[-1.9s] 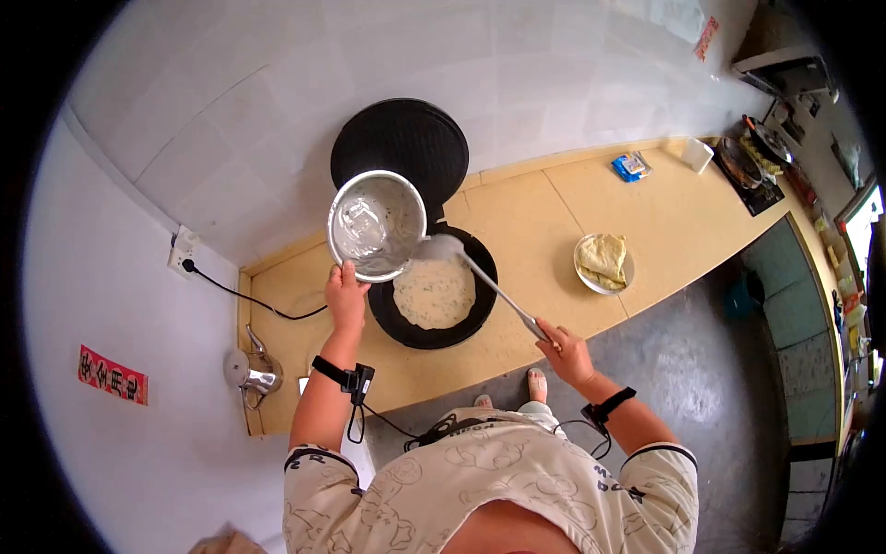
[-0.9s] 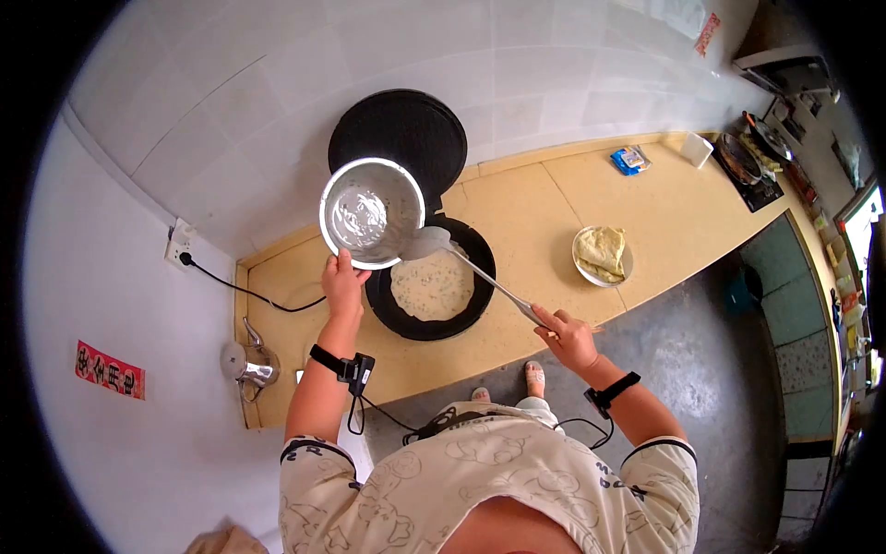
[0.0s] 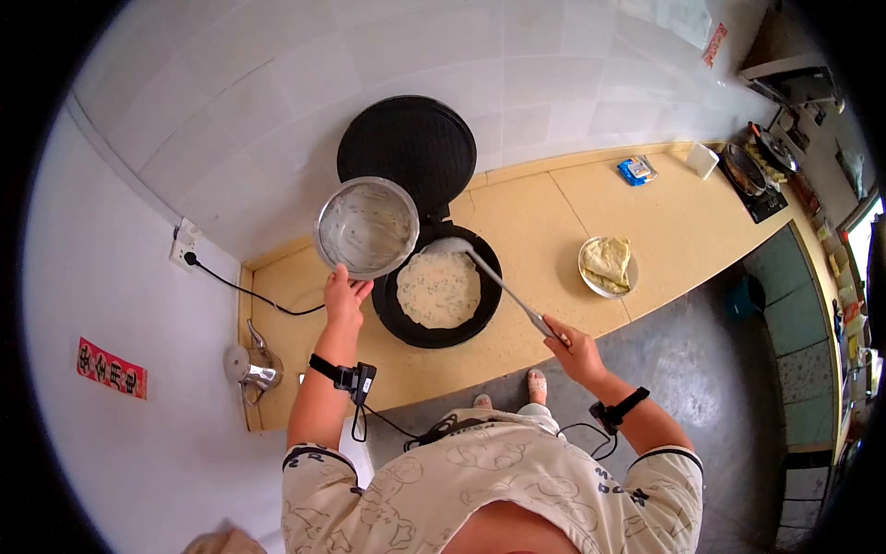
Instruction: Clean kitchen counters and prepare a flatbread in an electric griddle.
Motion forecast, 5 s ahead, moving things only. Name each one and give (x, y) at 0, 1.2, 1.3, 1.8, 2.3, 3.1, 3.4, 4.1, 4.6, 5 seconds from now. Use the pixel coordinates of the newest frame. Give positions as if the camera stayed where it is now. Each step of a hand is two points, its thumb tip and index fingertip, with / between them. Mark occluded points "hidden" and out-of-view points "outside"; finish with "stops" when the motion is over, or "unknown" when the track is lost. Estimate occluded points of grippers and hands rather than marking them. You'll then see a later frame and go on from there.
stainless steel mixing bowl: (367, 229) (408, 259) (406, 258) (411, 237) (405, 220) (408, 215) (410, 212) (403, 214) (409, 215) (400, 219)
long metal ladle: (496, 278) (483, 274) (482, 290) (483, 280) (478, 270) (473, 263) (473, 228) (464, 225) (477, 237) (477, 253)
left hand: (340, 259)/(348, 260) (368, 267)/(369, 279) (364, 265)/(362, 278) (372, 250)/(365, 259) (361, 248)/(358, 259) (358, 246)/(365, 253) (362, 245)/(372, 244) (353, 242)/(365, 243) (360, 242)/(359, 253) (353, 246)/(355, 251)
right hand: (546, 339)/(545, 316) (538, 314)/(519, 287) (539, 327)/(522, 299) (539, 320)/(530, 293) (537, 320)/(533, 293) (530, 312)/(528, 284) (528, 305)/(527, 276) (518, 294)/(515, 266) (534, 299)/(531, 269) (541, 316)/(538, 288)

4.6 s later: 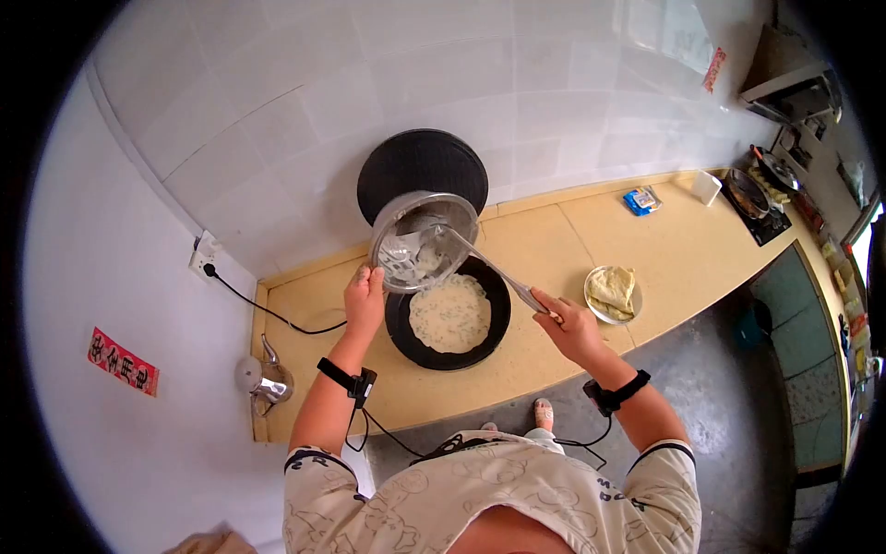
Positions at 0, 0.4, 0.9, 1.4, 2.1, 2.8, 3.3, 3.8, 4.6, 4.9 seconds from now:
stainless steel mixing bowl: (424, 241) (415, 244) (417, 241) (415, 244) (407, 242) (399, 266) (458, 290) (551, 255) (554, 230) (553, 233)
long metal ladle: (486, 262) (486, 277) (484, 293) (491, 305) (483, 331) (493, 302) (528, 278) (597, 246) (582, 219) (575, 220)
pair of wooden chopsticks: hidden hidden hidden hidden hidden hidden (624, 332) (669, 274) (698, 260) (670, 216)
left hand: (377, 264)/(375, 275) (370, 267)/(371, 272) (372, 269)/(372, 278) (371, 272)/(364, 257) (367, 267)/(366, 280) (361, 283)/(366, 292) (421, 303)/(431, 308) (521, 271)/(532, 275) (542, 249)/(544, 254) (544, 260)/(550, 269)
right hand: (539, 320)/(536, 293) (545, 337)/(543, 311) (537, 351)/(535, 327) (549, 358)/(544, 337) (552, 373)/(541, 350) (559, 349)/(555, 327) (602, 267)/(579, 270) (660, 223)/(649, 226) (687, 228)/(676, 229) (636, 175)/(623, 175)

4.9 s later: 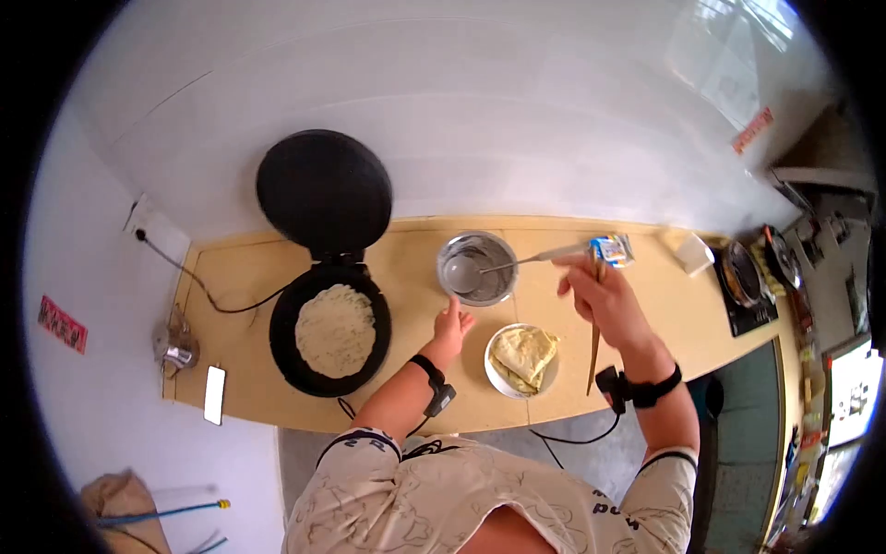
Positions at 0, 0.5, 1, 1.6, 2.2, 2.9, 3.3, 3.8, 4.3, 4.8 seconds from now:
pair of wooden chopsticks: (595, 330) (429, 121) (389, 129) (313, 157) (208, 215) (202, 226) (224, 225) (230, 235) (237, 239) hidden
black electric griddle with hinged lid: (330, 328) (330, 328) (330, 328) (328, 327) (298, 335) (298, 354) (294, 363) (279, 357) (279, 352) (262, 341)
left hand: (460, 300)/(467, 309) (350, 429)/(360, 430) (317, 441)/(330, 441) (312, 385)/(329, 383) (297, 383)/(306, 381) (282, 396)/(292, 388) (246, 385)/(270, 384) (218, 375)/(249, 382) (216, 370)/(248, 376) (208, 363)/(233, 367)
right hand: (567, 255)/(552, 247) (385, 117)/(394, 120) (340, 122)/(352, 132) (263, 236)/(288, 230) (195, 240)/(222, 234) (188, 245)/(219, 245) (211, 240)/(240, 244) (218, 247)/(244, 254) (222, 253)/(248, 259) (221, 268)/(245, 273)

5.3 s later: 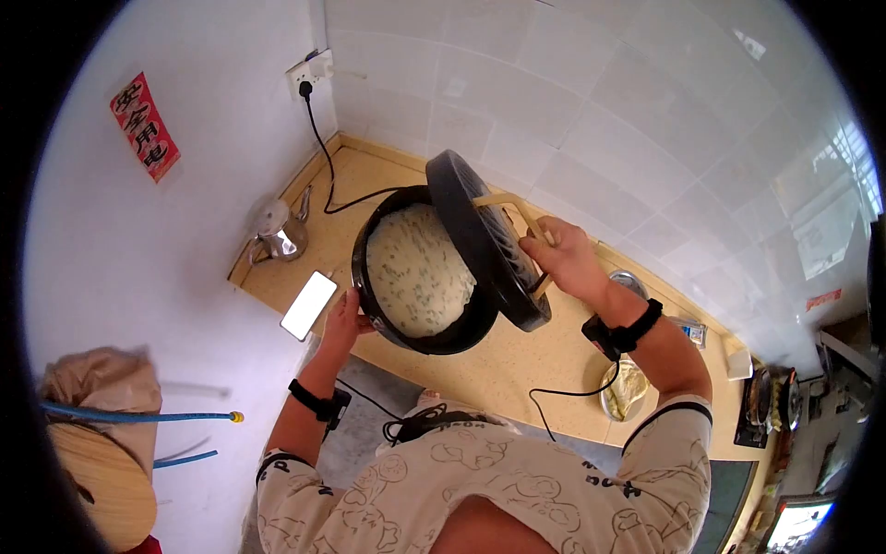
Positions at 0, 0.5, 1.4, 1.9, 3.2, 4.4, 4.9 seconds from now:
pair of wooden chopsticks: hidden hidden hidden hidden (494, 183) (435, 147) (487, 186)
black electric griddle with hinged lid: (428, 269) (408, 253) (399, 246) (394, 253) (423, 281) (464, 293) (461, 285)
left hand: (351, 282)/(369, 291) (334, 283)/(353, 286) (328, 277)/(346, 274) (328, 287)/(358, 285) (392, 314)/(406, 312) (411, 326)/(442, 339) (409, 325)/(438, 336)
right hand: (522, 238)/(530, 242) (538, 251)/(544, 250) (548, 258)/(561, 255) (538, 258)/(552, 252) (453, 208)/(468, 205) (416, 160)/(457, 172) (432, 189)/(461, 188)

